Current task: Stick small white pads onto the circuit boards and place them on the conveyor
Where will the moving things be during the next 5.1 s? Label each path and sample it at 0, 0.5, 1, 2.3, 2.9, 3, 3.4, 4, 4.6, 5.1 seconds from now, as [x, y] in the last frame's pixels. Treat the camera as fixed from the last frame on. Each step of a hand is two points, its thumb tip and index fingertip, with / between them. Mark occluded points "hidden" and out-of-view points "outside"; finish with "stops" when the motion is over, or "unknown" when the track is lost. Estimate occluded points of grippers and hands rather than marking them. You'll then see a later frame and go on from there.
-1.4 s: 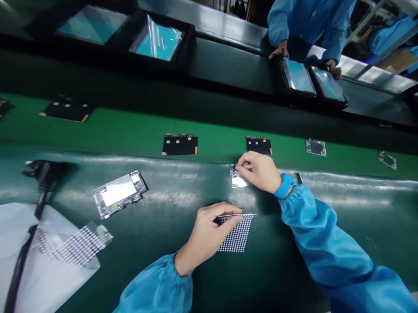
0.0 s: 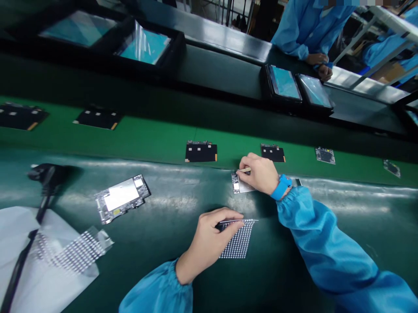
sheet of small white pads: [238, 239] [238, 238] [236, 238] [235, 234] [235, 232] [235, 232] [239, 238] [260, 242] [254, 243] [257, 239]
metal tweezers: [298, 182] [298, 182] [298, 182] [298, 182] [298, 182] [298, 182] [297, 188] [319, 211] [271, 213] [297, 205]
circuit board with silver shield: [243, 182] [243, 182] [246, 178] [277, 154] stops
circuit board with silver shield: [273, 153] [273, 153] [273, 153] [286, 176] [278, 208] [278, 208] [278, 208] [278, 208] [265, 202] [265, 203]
left hand: [241, 221]/[244, 221] [240, 220]/[243, 219] [239, 219]/[242, 219] [237, 215]/[237, 214] unknown
right hand: [239, 171]/[242, 171] [240, 170]/[243, 166] [243, 189]/[238, 170] [296, 165]/[289, 170] unknown

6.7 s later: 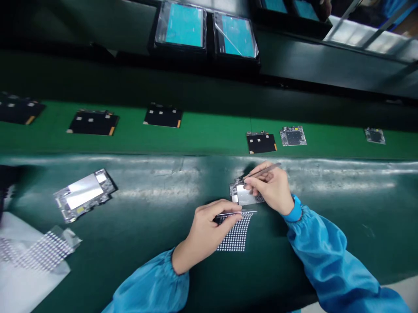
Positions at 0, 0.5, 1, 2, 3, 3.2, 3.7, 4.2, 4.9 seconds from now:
sheet of small white pads: [234, 232] [235, 232] [235, 233] [234, 233] [233, 242] [231, 239] stops
metal tweezers: [261, 171] [259, 173] [259, 177] [260, 181] [259, 200] [263, 173] [278, 157] [300, 133] [281, 161]
circuit board with silver shield: [246, 191] [246, 191] [246, 191] [246, 191] [246, 192] [248, 165] [253, 152] stops
left hand: [239, 213]/[241, 212] [239, 213]/[241, 213] [239, 213]/[241, 212] [239, 213]/[241, 212] [240, 222]/[242, 224] [236, 219]/[240, 221] stops
right hand: [244, 178]/[249, 177] [243, 180]/[246, 183] [243, 184]/[245, 185] [243, 187]/[246, 186] [248, 204]/[241, 179] [252, 179]/[252, 155] [264, 151]/[261, 140] [273, 148]/[267, 143] [270, 153]/[267, 152]

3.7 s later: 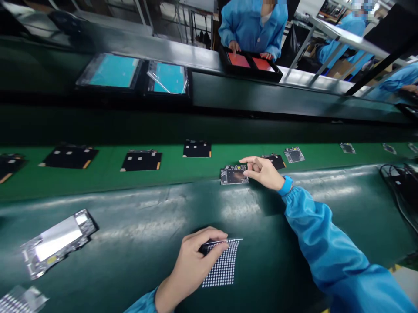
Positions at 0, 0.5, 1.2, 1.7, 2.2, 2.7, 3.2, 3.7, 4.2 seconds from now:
metal tweezers: [255, 176] [266, 156] [257, 179] [252, 194] [313, 150] [301, 210] [303, 206] [275, 208] [254, 219]
circuit board with silver shield: [234, 175] [234, 175] [234, 176] [230, 208] stops
circuit board with silver shield: [276, 162] [276, 162] [276, 162] [276, 162] [289, 160] [260, 200] stops
right hand: [244, 172]/[240, 163] [248, 170]/[244, 166] [247, 174]/[246, 173] [245, 193]/[247, 170] [296, 156]/[294, 161] [298, 196]/[302, 210] [295, 201]/[293, 211] [262, 216]/[264, 213] [241, 227]/[244, 227]

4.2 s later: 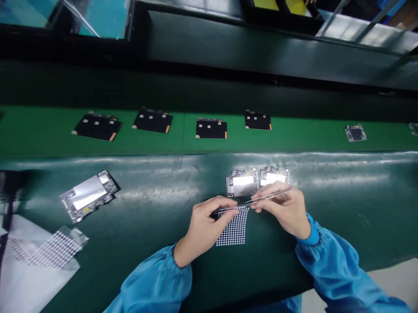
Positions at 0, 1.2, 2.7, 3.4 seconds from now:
metal tweezers: [269, 196] [259, 169] [254, 171] [253, 194]
right hand: [254, 202]/[258, 202] [244, 174]/[249, 176] [237, 176]/[240, 177] [246, 196]/[241, 172]

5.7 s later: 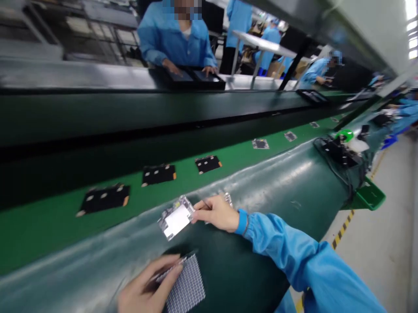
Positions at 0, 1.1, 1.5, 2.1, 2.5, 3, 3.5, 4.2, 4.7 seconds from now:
metal tweezers: hidden [244, 193] [242, 196] [238, 209] [212, 226] [209, 233] [208, 233] [182, 206] [183, 210]
right hand: [194, 208]/[196, 214] [247, 181]/[238, 194] [244, 189]/[237, 198] [230, 212]/[226, 215] [205, 239]/[204, 236] [197, 250]/[197, 247] [197, 245]/[200, 253] [166, 221]/[172, 218] [168, 225]/[170, 224]

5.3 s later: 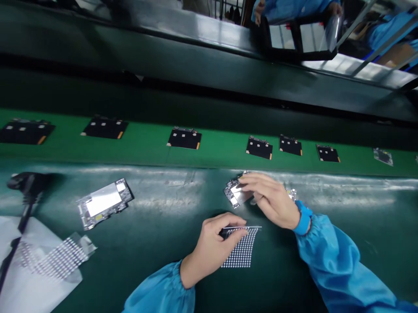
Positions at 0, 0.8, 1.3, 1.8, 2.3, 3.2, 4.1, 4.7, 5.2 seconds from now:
sheet of small white pads: [239, 248] [241, 245] [243, 242] [241, 250] [246, 232] [202, 260] [206, 254] [229, 250] [230, 247]
metal tweezers: [256, 199] [276, 151] [311, 153] [264, 161] hidden hidden [263, 226] [273, 197] [268, 216]
circuit board with silver shield: [239, 190] [235, 147] stops
circuit board with silver shield: [328, 154] [328, 154] [328, 154] [328, 154] [355, 149] [132, 217] stops
circuit board with silver shield: [291, 145] [291, 145] [324, 144] [246, 180] [222, 192] [222, 192] [236, 216] [235, 205] [235, 205]
circuit board with silver shield: [259, 148] [274, 140] [326, 204] stops
circuit board with silver shield: [184, 138] [184, 138] [184, 138] [184, 138] [184, 138] [225, 138] [172, 217] stops
left hand: [245, 228]/[247, 227] [242, 224]/[242, 222] [245, 226]/[237, 219] [244, 230]/[239, 224] [249, 214]/[250, 212] [200, 246]/[203, 243] [208, 240]/[210, 232] [231, 230]/[230, 225] [234, 227]/[233, 226]
right hand: [255, 197]/[240, 193] [282, 148]/[278, 145] [307, 159]/[309, 145] [268, 160]/[266, 159] [349, 152]/[346, 156] [229, 150]/[231, 129] [248, 235]/[247, 232] [261, 198]/[255, 201] [258, 227]/[253, 217]

